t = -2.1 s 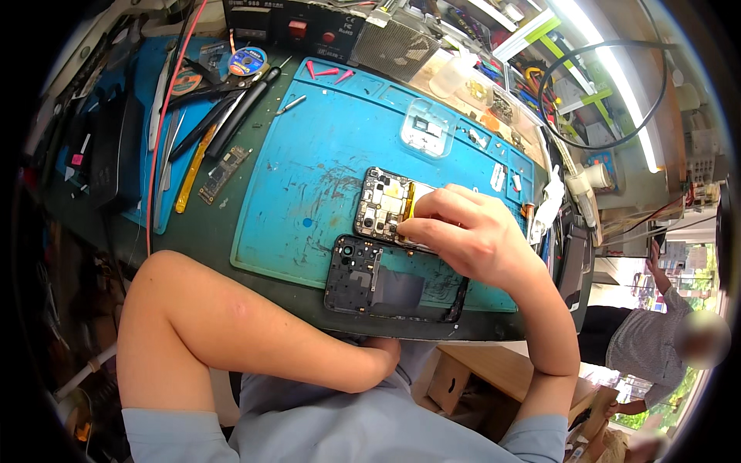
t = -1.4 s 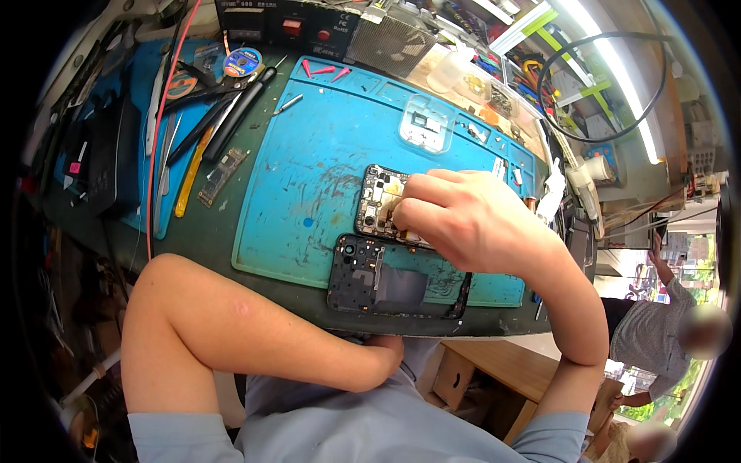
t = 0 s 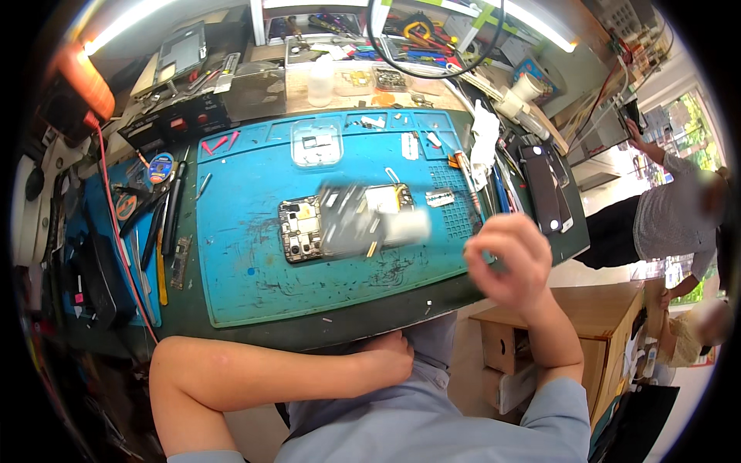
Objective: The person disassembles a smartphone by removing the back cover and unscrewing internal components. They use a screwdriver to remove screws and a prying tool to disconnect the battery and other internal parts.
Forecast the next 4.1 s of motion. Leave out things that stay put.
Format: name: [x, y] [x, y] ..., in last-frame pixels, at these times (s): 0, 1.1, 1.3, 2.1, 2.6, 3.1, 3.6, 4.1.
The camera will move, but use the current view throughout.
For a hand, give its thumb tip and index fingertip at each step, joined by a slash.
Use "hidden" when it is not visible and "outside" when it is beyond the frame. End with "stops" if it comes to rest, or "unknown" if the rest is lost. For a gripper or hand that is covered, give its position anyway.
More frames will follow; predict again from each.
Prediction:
black phone back frame: [376, 220] [384, 118] stops
SIM ejector pin: [393, 176] [393, 176] [393, 176] [393, 176] [393, 176] [393, 176] [387, 166] [411, 111]
left hand: [385, 363]/[385, 357] [400, 381]/[398, 371] [428, 369]/[449, 354] [417, 344]/[417, 309] [423, 370]/[445, 356] [429, 363]/[456, 347] [450, 325]/[475, 303] [350, 262]/[369, 203]
right hand: [465, 245]/[474, 243] [332, 249]/[356, 237] [357, 250]/[389, 248] [360, 226]/[396, 231] [345, 266]/[339, 222] [439, 142]/[441, 135] [391, 171]/[399, 168] [410, 119]/[408, 118]

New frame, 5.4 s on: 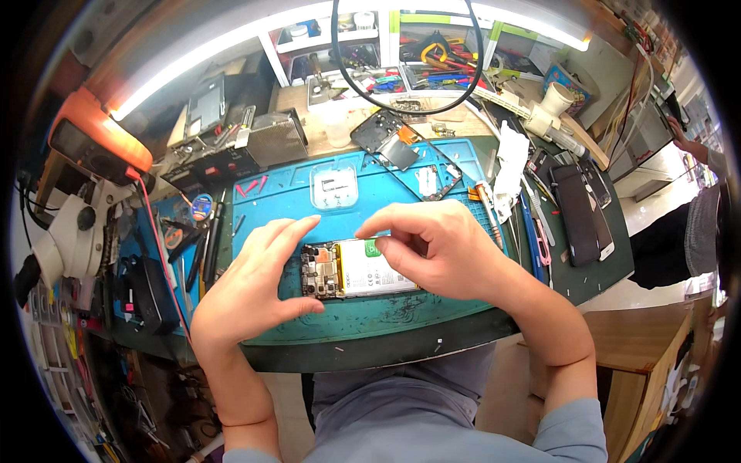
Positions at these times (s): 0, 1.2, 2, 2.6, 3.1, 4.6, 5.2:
opened smartphone with white battery: [365, 267] [312, 222] [242, 174] [223, 172] [254, 181] [197, 159] [180, 163]
white cleaning brush: [482, 117] [482, 117] [482, 117] [482, 117] [486, 116] [358, 239] [278, 349]
small black speaker module: hidden [370, 190] [260, 109] [232, 107] [271, 114] hidden hidden
left hand: [314, 306]/[317, 225] [284, 226]/[285, 211] [194, 205]/[203, 185] [191, 202]/[204, 186] [213, 204]/[225, 188] [161, 186]/[170, 166] [145, 180]/[157, 158]
right hand: [391, 254]/[372, 244] [427, 177]/[423, 153] [438, 312]/[424, 286] [563, 183]/[561, 177] [491, 121]/[497, 116] [415, 280]/[364, 249] [340, 340]/[299, 337]

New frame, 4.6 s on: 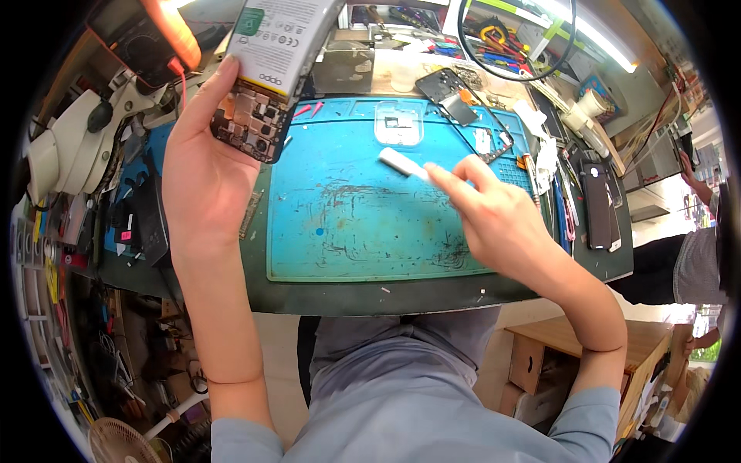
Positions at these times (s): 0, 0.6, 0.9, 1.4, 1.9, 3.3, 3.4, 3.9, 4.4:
opened smartphone with white battery: [281, 52] [265, 49] [257, 32] [283, 29] [372, 107] [391, 207] stops
white cleaning brush: [426, 176] [322, 285] [314, 325] [390, 183] [449, 231] [541, 216] [507, 224] [493, 200] [499, 186]
small black speaker module: hidden hidden hidden hidden [453, 77] [449, 208] stops
left hand: [223, 74]/[232, 61] [204, 64]/[221, 47] [195, 54]/[217, 36] [211, 49]/[236, 34] [310, 83]/[325, 76] [369, 194]/[362, 171] [373, 194]/[365, 165] [384, 241]/[393, 179] [376, 246]/[399, 180]
right hand: [464, 230]/[422, 191] [391, 280]/[345, 274] [367, 273]/[325, 265] [424, 240]/[387, 213] [477, 269]/[450, 240] [552, 247]/[546, 214] [528, 255]/[517, 227] [514, 227]/[498, 200] [515, 218]/[496, 195]

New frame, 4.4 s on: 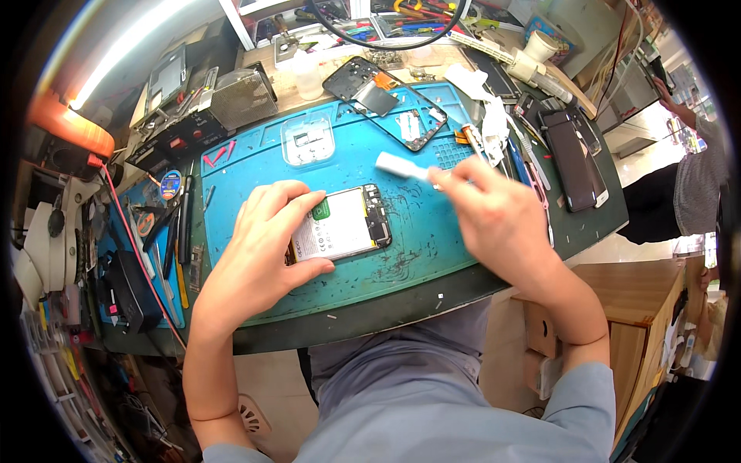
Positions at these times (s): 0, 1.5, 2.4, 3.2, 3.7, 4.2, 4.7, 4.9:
opened smartphone with white battery: [328, 227] [309, 240] stops
white cleaning brush: [428, 176] [502, 148] stops
precision screwdriver: [477, 147] [395, 165] [351, 191] [356, 186] [358, 189] [378, 176] [378, 199] [377, 198]
small black speaker module: [377, 215] [361, 237] stops
left hand: [318, 269]/[321, 198] [343, 212]/[352, 201] [371, 222]/[376, 174] [376, 216]/[366, 170] [382, 215]/[375, 163] [359, 209]/[347, 200] [302, 148]/[298, 132] [344, 214]/[346, 196]
right hand: [463, 203]/[433, 184] [395, 169]/[382, 114] [365, 204]/[332, 161] [372, 185]/[324, 137] [366, 199]/[325, 140] [386, 178]/[365, 111] [382, 201]/[350, 138] [384, 200]/[351, 141]

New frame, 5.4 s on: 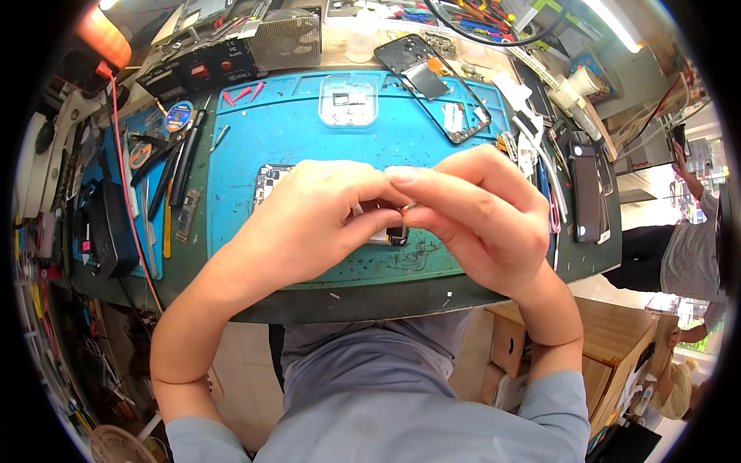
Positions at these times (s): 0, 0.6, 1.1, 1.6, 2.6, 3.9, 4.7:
opened smartphone with white battery: [333, 207] [333, 207] [333, 207] [333, 207] [333, 207] [323, 175] [370, 217]
precision screwdriver: [408, 208] [416, 193] [423, 186] [425, 182] [436, 163] [478, 161] [478, 161]
small black speaker module: [398, 231] [398, 231] [398, 231] [398, 231] [398, 231] [289, 96] [296, 222]
left hand: [390, 219]/[396, 206] [408, 211]/[403, 178] [406, 223]/[418, 166] [413, 223]/[431, 170] [334, 104]/[342, 87] [291, 133]/[307, 63] [313, 266]/[294, 181]
right hand: [402, 229]/[396, 173] [403, 200]/[381, 140] [408, 199]/[388, 129] [416, 194]/[400, 119] [433, 172]/[427, 129] [558, 171]/[559, 169] [553, 152]/[558, 155]

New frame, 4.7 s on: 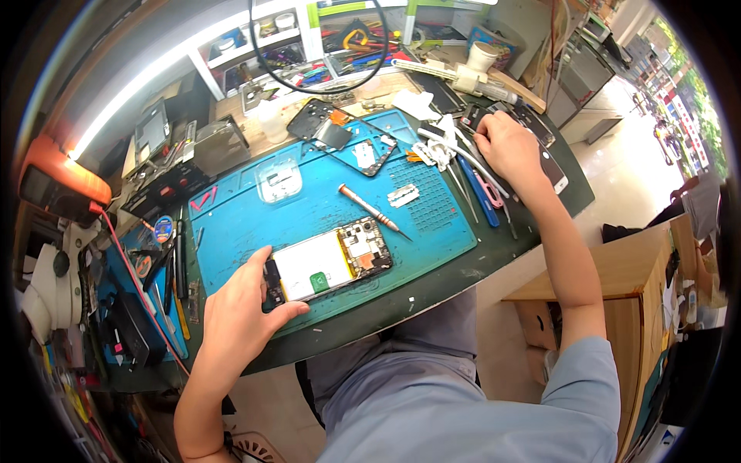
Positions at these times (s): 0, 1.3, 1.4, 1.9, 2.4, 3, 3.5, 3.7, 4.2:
opened smartphone with white battery: [328, 262] [343, 238] [344, 238] [351, 235] stops
thin metal prying tool: hidden [336, 247] [339, 251] [338, 264] [343, 256] [340, 254] [339, 250] [341, 232] [432, 192]
small black speaker module: [273, 284] [309, 254] [309, 254] [309, 254] [309, 254] [310, 252] [279, 258] [277, 253] [278, 238]
left hand: [301, 315]/[263, 253] [305, 289]/[296, 234] [309, 285]/[296, 231] [310, 283]/[297, 233] [312, 285]/[301, 227] [295, 239]/[298, 230] [273, 237]/[278, 232] [266, 236]/[272, 229] [274, 228]/[280, 209]
right hand: [479, 136]/[485, 136] [337, 249]/[345, 241] [340, 253]/[347, 244] [343, 263]/[351, 255] [340, 260]/[349, 249] [337, 261]/[346, 247] [334, 260]/[343, 245] [334, 253]/[338, 235] [433, 211]/[430, 189]

